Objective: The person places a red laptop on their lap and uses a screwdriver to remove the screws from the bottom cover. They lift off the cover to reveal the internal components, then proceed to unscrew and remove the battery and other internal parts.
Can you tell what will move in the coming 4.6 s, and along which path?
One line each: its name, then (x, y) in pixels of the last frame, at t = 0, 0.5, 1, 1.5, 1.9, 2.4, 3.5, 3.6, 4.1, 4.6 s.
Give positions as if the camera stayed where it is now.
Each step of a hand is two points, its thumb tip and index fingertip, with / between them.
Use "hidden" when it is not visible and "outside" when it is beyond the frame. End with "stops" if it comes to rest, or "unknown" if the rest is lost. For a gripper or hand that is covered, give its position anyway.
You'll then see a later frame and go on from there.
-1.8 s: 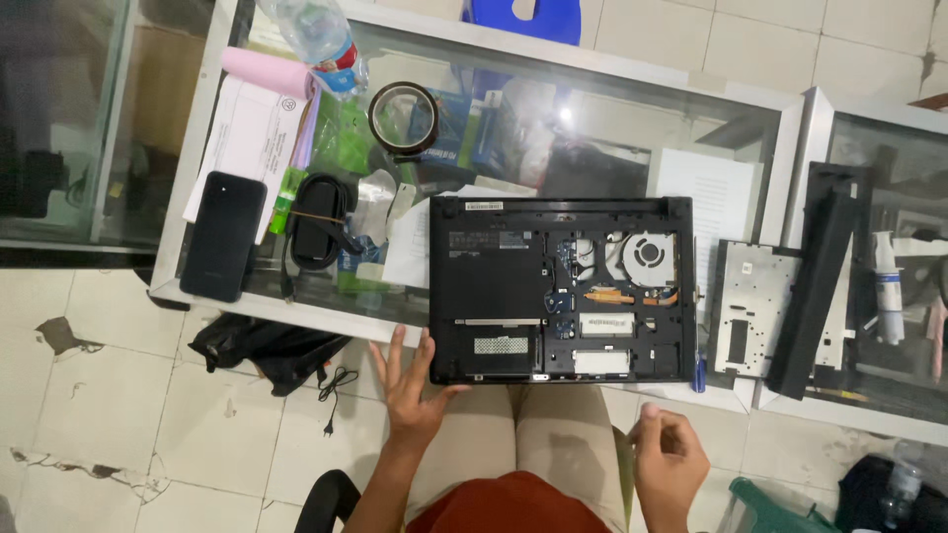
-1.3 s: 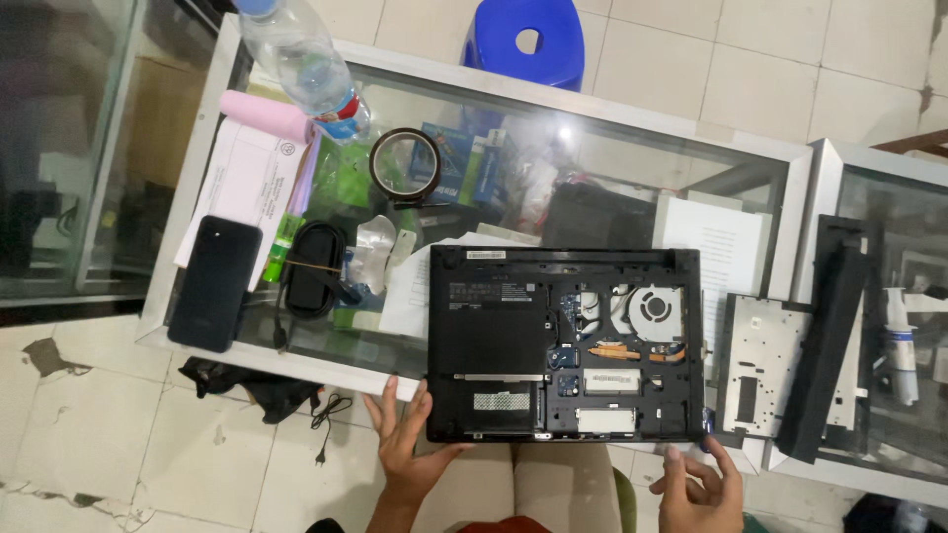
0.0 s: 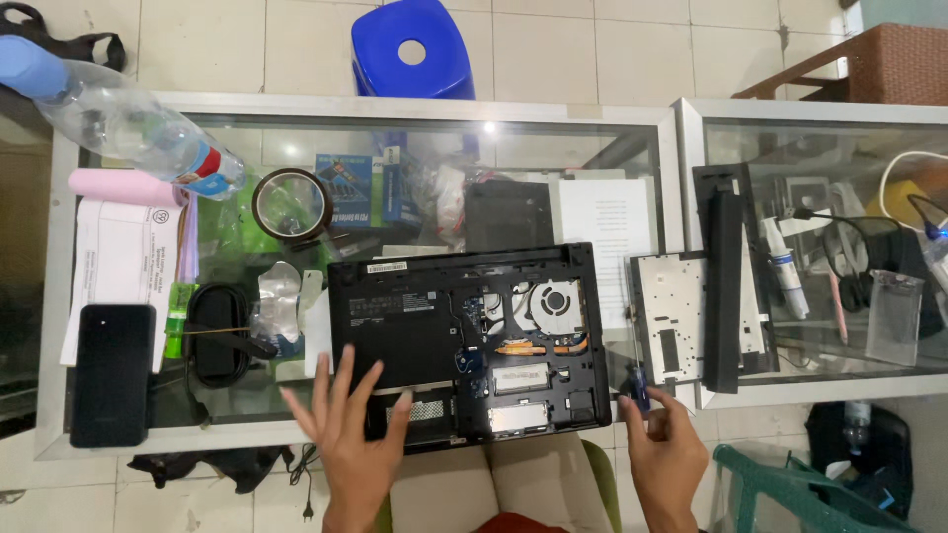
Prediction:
blue-handled screwdriver: (635, 367) (663, 372) (687, 279) (643, 267) (629, 269) (612, 272) (609, 285) (602, 283) (653, 285) (719, 310)
left hand: (409, 396)/(381, 367) (559, 357)/(524, 277) (554, 384)/(524, 295) (558, 380)/(530, 296) (585, 301)/(600, 300) (627, 285)/(615, 282) (630, 297)/(617, 298) (618, 289)/(603, 292) (569, 306)/(569, 278) (574, 306)/(570, 302)
right hand: (626, 404)/(646, 394) (686, 403)/(689, 397) (734, 283)/(728, 270) (655, 282)/(663, 264) (634, 305)/(615, 303) (660, 284)/(657, 277) (656, 308)/(643, 290) (647, 318)/(652, 280) (698, 289)/(682, 268) (820, 330)/(792, 291)

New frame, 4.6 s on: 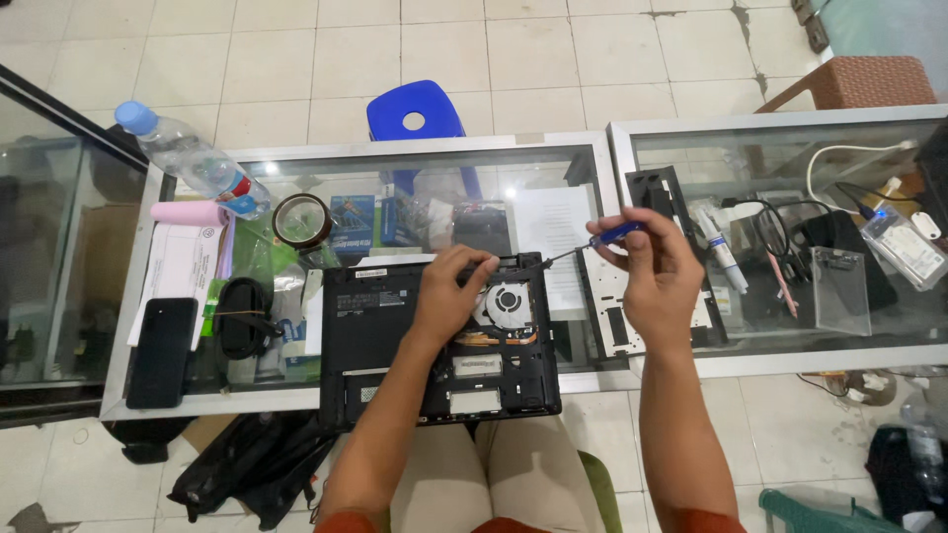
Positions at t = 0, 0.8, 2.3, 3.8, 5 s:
blue-handled screwdriver: (592, 243) (511, 299) (301, 254) (291, 239) (345, 215)
left hand: (500, 264)/(499, 263) (358, 308)/(352, 283) (348, 323)/(319, 290) (310, 245)/(308, 262) (334, 285)/(331, 284)
right hand: (636, 231)/(622, 211) (549, 289)/(547, 262) (303, 243)/(300, 238) (270, 249)/(273, 225) (373, 196)/(348, 186)

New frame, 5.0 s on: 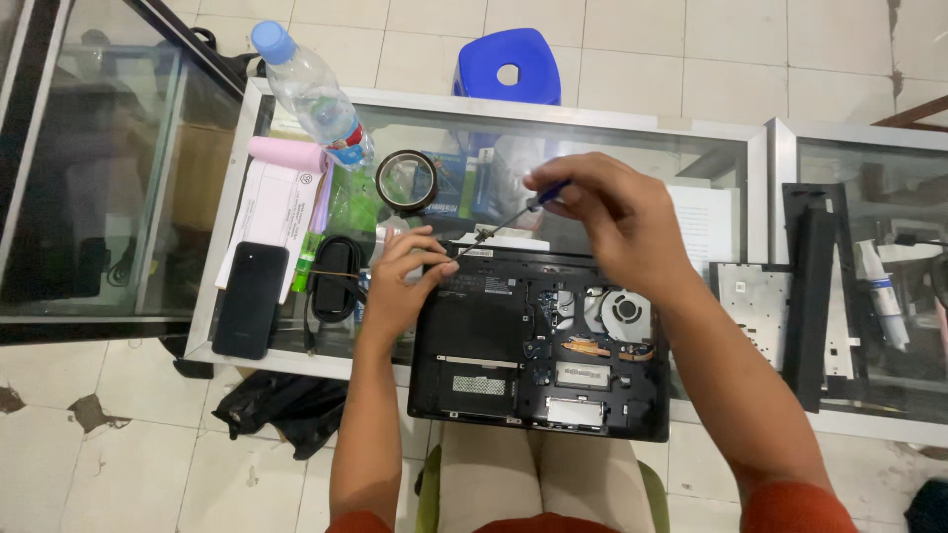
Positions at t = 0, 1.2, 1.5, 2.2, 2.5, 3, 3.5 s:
blue-handled screwdriver: (530, 206) (730, 407) (730, 380) (633, 306) (629, 297) (698, 355) outside
left hand: (455, 265)/(451, 263) (482, 410)/(470, 395) (462, 403)/(428, 382) (446, 396)/(420, 376) (453, 399)/(420, 374) (581, 410)/(574, 370) outside/(644, 525)
right hand: (570, 188)/(544, 172) (785, 435)/(776, 421) (803, 400)/(794, 379) (681, 287)/(669, 268) (672, 278)/(660, 256) (805, 344)/(786, 312) outside/(827, 517)

